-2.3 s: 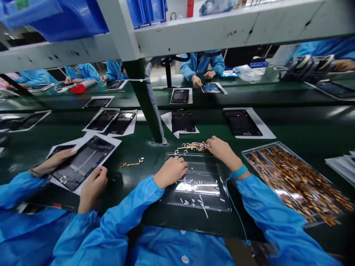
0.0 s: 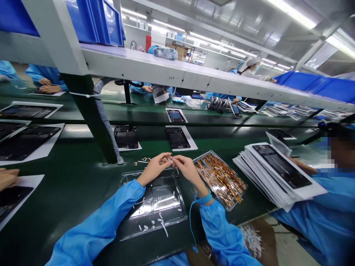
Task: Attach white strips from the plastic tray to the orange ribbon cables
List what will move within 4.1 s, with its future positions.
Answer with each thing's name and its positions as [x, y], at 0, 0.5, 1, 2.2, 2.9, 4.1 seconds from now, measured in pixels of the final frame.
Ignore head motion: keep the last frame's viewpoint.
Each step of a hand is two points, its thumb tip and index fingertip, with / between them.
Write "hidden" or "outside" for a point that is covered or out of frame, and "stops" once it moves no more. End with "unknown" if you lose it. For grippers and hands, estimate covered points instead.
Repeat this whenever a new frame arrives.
orange ribbon cable with white strip: [172, 160] [179, 160] [178, 158] [156, 189] [154, 190] [155, 187]
left hand: [172, 162]/[171, 155] [178, 166]/[177, 166] [171, 163]/[169, 154] [155, 189]/[156, 189] [150, 191]/[153, 187] [145, 185]/[146, 184]
right hand: [173, 160]/[172, 157] [178, 155]/[176, 152] [179, 158]/[177, 158] [155, 192]/[154, 192] [155, 190]/[157, 191] [159, 193]/[158, 194]

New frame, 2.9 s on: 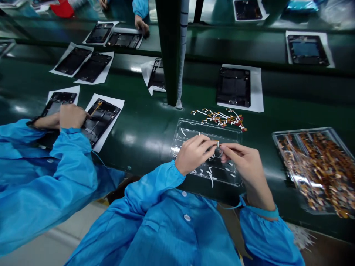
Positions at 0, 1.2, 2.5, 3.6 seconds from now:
orange ribbon cable with white strip: [219, 147] [217, 143] [236, 151] [221, 148]
left hand: [214, 146]/[216, 143] [207, 138]/[209, 137] [225, 151]/[222, 148] [222, 146]/[220, 150]
right hand: [221, 148]/[219, 149] [221, 152]/[218, 152] [238, 158]/[243, 131] [225, 149]/[225, 151]

